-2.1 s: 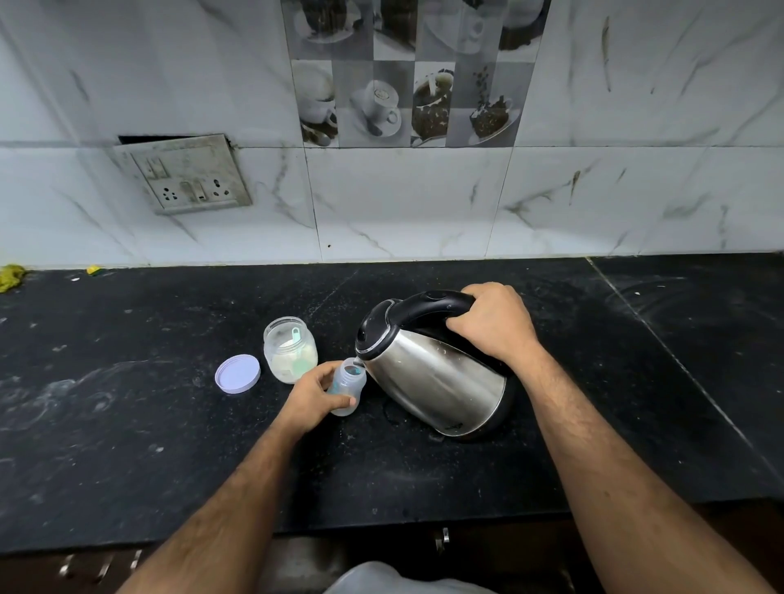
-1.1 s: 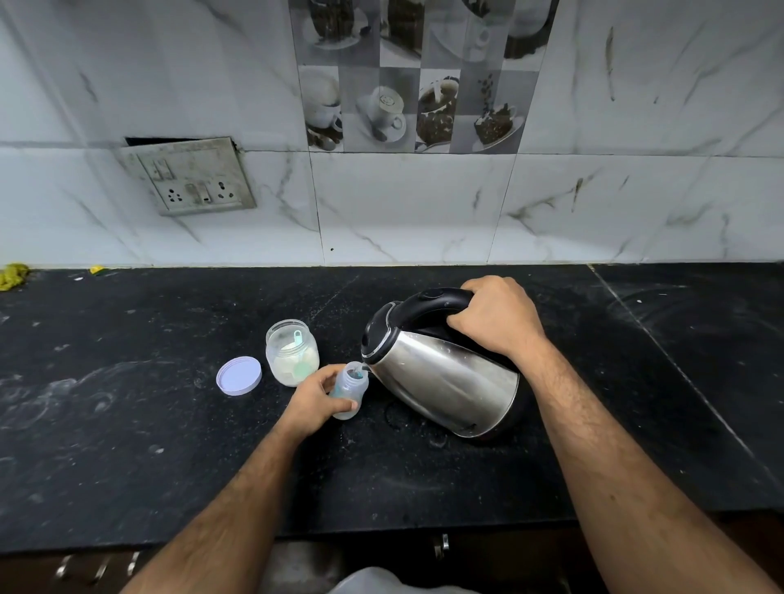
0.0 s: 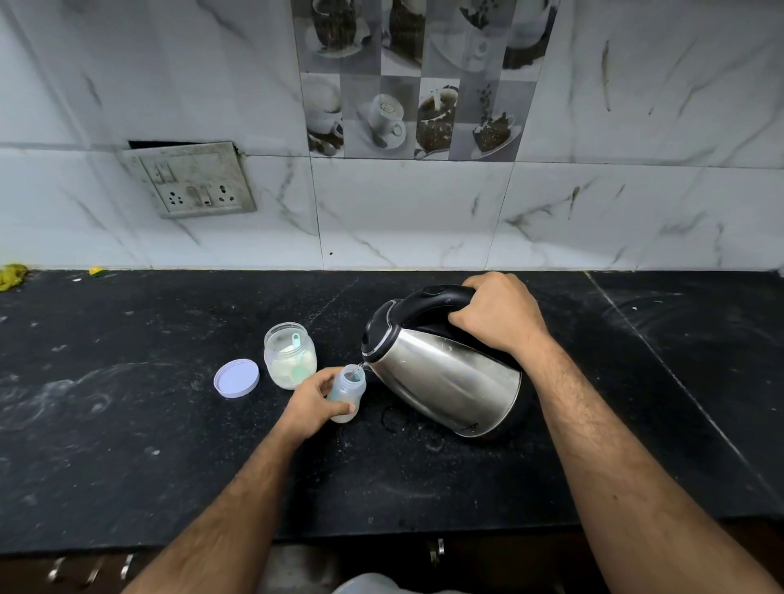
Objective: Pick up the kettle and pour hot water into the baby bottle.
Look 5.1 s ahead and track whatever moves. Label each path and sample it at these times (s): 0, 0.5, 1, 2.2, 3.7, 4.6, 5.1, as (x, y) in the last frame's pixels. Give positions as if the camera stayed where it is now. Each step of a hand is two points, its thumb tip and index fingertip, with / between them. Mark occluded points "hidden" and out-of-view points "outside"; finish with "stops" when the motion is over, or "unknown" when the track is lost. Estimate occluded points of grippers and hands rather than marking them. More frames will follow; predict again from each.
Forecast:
steel kettle with black handle: (442, 369) (445, 368) (446, 367) (444, 365) (423, 323) (379, 280) (372, 288)
right hand: (458, 317)/(465, 318) (460, 315)/(467, 317) (462, 315)/(467, 315) (458, 311)/(463, 311) (471, 289)/(477, 284) (423, 278)/(422, 258) (417, 288)/(416, 268)

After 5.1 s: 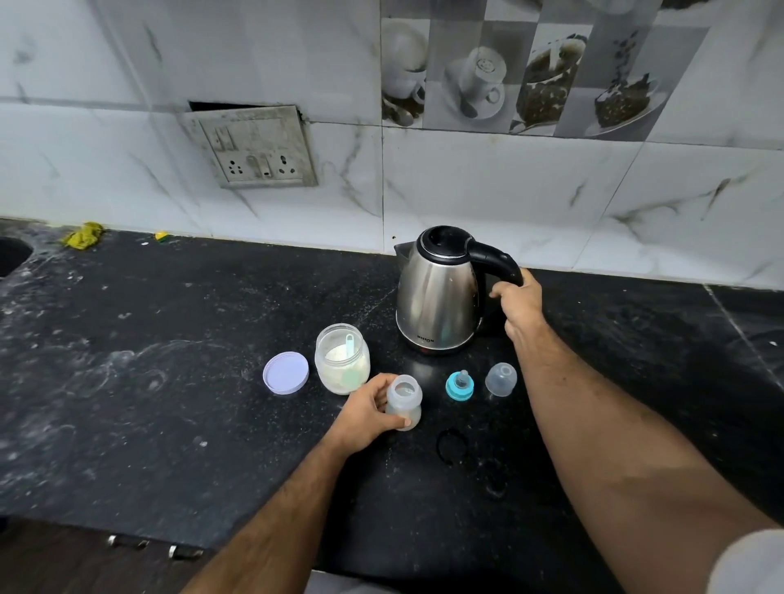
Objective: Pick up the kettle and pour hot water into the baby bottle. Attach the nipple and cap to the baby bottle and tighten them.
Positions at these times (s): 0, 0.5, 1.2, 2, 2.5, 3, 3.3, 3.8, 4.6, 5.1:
translucent baby bottle: (404, 403) (404, 403) (402, 414) (416, 453) stops
bottle nipple with turquoise ring: (459, 385) (459, 385) (462, 387) (473, 422) (438, 428) (421, 440) stops
left hand: (408, 428)/(405, 389) (408, 427)/(407, 388) (405, 439)/(404, 397) (420, 481)/(420, 434) (426, 482)/(424, 435) (426, 482)/(424, 437) (423, 482)/(422, 440) (422, 482)/(421, 438) (422, 482)/(421, 444) (420, 482)/(420, 445)
right hand: (495, 297)/(497, 275) (496, 294)/(501, 279) (459, 399)/(477, 377) (464, 425)/(478, 424) (433, 443)/(437, 413) (420, 455)/(416, 431) (416, 453)/(424, 428) (387, 438)/(447, 435) (400, 446)/(438, 414) (391, 448)/(444, 440)

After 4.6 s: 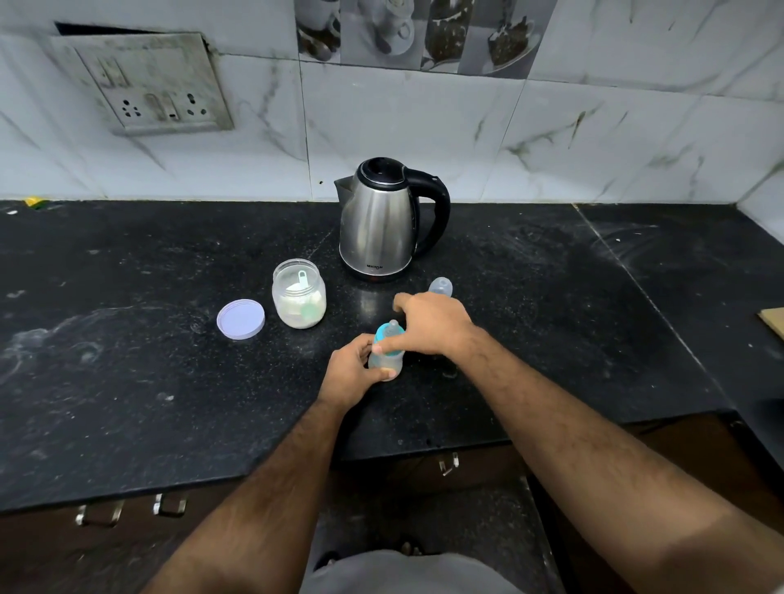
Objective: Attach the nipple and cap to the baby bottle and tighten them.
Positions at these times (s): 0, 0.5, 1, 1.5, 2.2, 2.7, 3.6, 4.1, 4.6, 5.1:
right hand: (375, 344)/(400, 317) (367, 348)/(408, 335) (376, 351)/(402, 334) (376, 352)/(401, 334) (378, 354)/(395, 330) (380, 353)/(388, 333) (381, 351)/(390, 329) (385, 358)/(400, 313) (439, 307)/(456, 275) (434, 303)/(443, 274)

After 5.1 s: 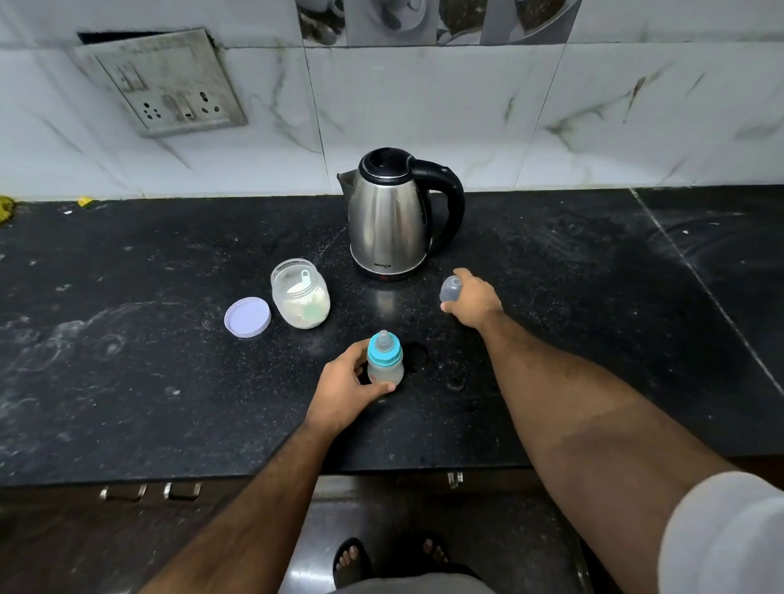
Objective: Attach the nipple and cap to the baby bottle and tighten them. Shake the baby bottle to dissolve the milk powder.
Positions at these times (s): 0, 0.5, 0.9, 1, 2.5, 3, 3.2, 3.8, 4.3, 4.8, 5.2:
translucent baby bottle: (386, 370) (385, 370) (384, 372) (383, 372) (378, 373) (378, 373) (380, 375) (442, 343) (448, 362) (494, 313) (481, 320)
bottle nipple with turquoise ring: (385, 348) (385, 347) (385, 348) (385, 349) (380, 352) (383, 350) (385, 352) (469, 299) (477, 302) (555, 269) (539, 270)
clear dome bottle cap: (451, 289) (435, 291) (393, 324) (387, 333) (381, 339) (385, 337) (387, 339) (479, 283) (487, 279) (575, 256) (559, 256)
left hand: (394, 388)/(379, 340) (391, 383)/(378, 343) (387, 383)/(377, 345) (387, 383)/(376, 345) (372, 383)/(366, 344) (333, 398)/(327, 369) (335, 409)/(322, 373) (372, 409)/(351, 360) (374, 412)/(352, 363) (372, 408)/(352, 364) (368, 404)/(350, 364)
right hand: (445, 305)/(458, 273) (431, 295)/(447, 273) (390, 337)/(394, 300) (386, 344)/(386, 305) (387, 368)/(395, 301) (367, 383)/(389, 337) (370, 378)/(388, 342) (450, 324)/(508, 266) (463, 330)/(504, 258) (526, 292)/(577, 249) (514, 299)/(560, 246)

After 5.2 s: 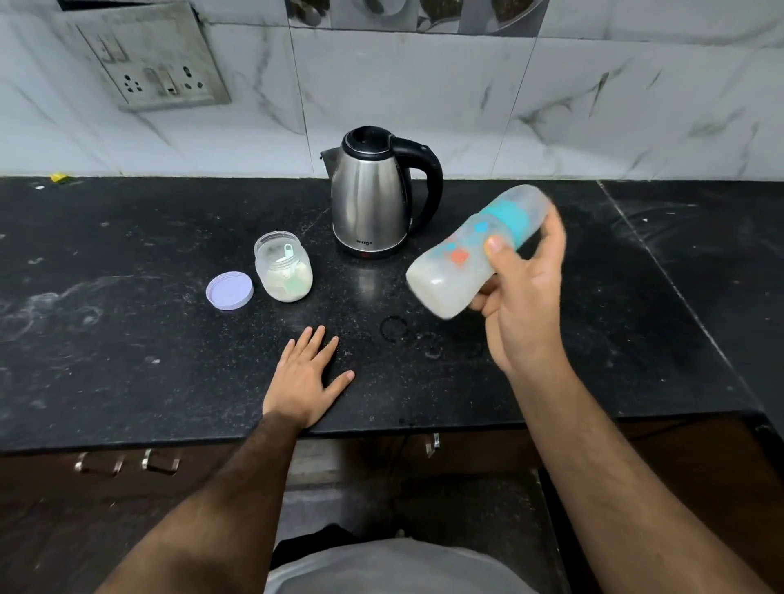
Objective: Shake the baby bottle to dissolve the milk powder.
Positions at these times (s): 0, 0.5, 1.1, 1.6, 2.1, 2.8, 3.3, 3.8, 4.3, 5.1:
translucent baby bottle: (454, 269) (417, 325) (422, 294) (424, 305) (452, 268) (463, 262) (428, 305) (450, 273) (422, 311) (446, 280)
bottle nipple with turquoise ring: (506, 222) (444, 265) (460, 236) (456, 243) (504, 225) (521, 224) (467, 247) (503, 226) (457, 249) (493, 226)
clear dome bottle cap: (523, 206) (455, 240) (472, 218) (466, 221) (520, 213) (536, 213) (481, 224) (519, 211) (469, 227) (508, 210)
right hand: (484, 244)/(526, 203) (432, 290)/(468, 223) (446, 257)/(481, 210) (443, 255)/(470, 211) (485, 239)/(513, 207) (500, 238)/(526, 209) (457, 265)/(491, 212) (485, 246)/(517, 204) (445, 266)/(482, 214) (479, 245)/(507, 204)

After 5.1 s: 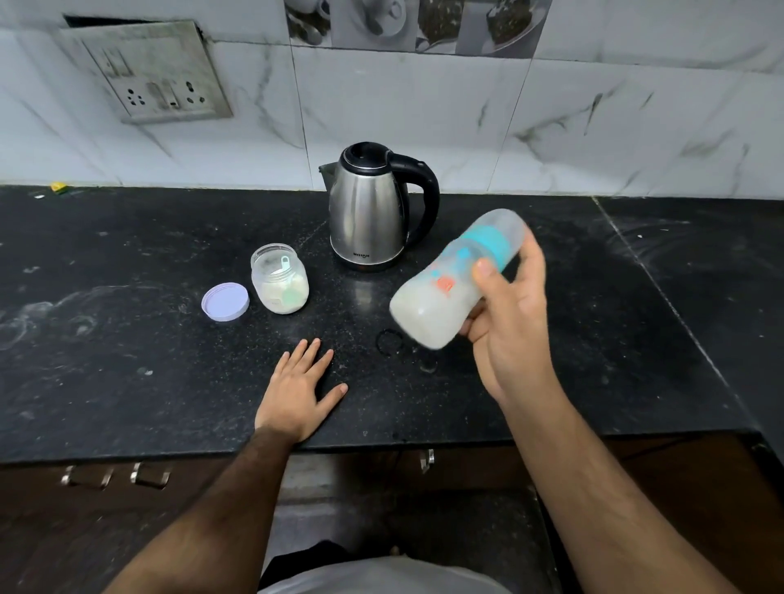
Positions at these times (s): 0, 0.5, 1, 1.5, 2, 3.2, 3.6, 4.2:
translucent baby bottle: (440, 296) (428, 309) (446, 295) (441, 296) (428, 319) (455, 286) (430, 317) (463, 288)
bottle nipple with turquoise ring: (486, 244) (469, 254) (492, 243) (490, 243) (467, 260) (508, 242) (474, 262) (520, 249)
clear dome bottle cap: (501, 228) (482, 236) (507, 227) (505, 230) (480, 238) (524, 231) (489, 243) (538, 237)
right hand: (472, 263)/(501, 222) (455, 269)/(482, 229) (478, 256)/(506, 223) (476, 264)/(498, 225) (455, 277)/(486, 228) (492, 260)/(513, 227) (462, 284)/(490, 236) (499, 265)/(530, 231)

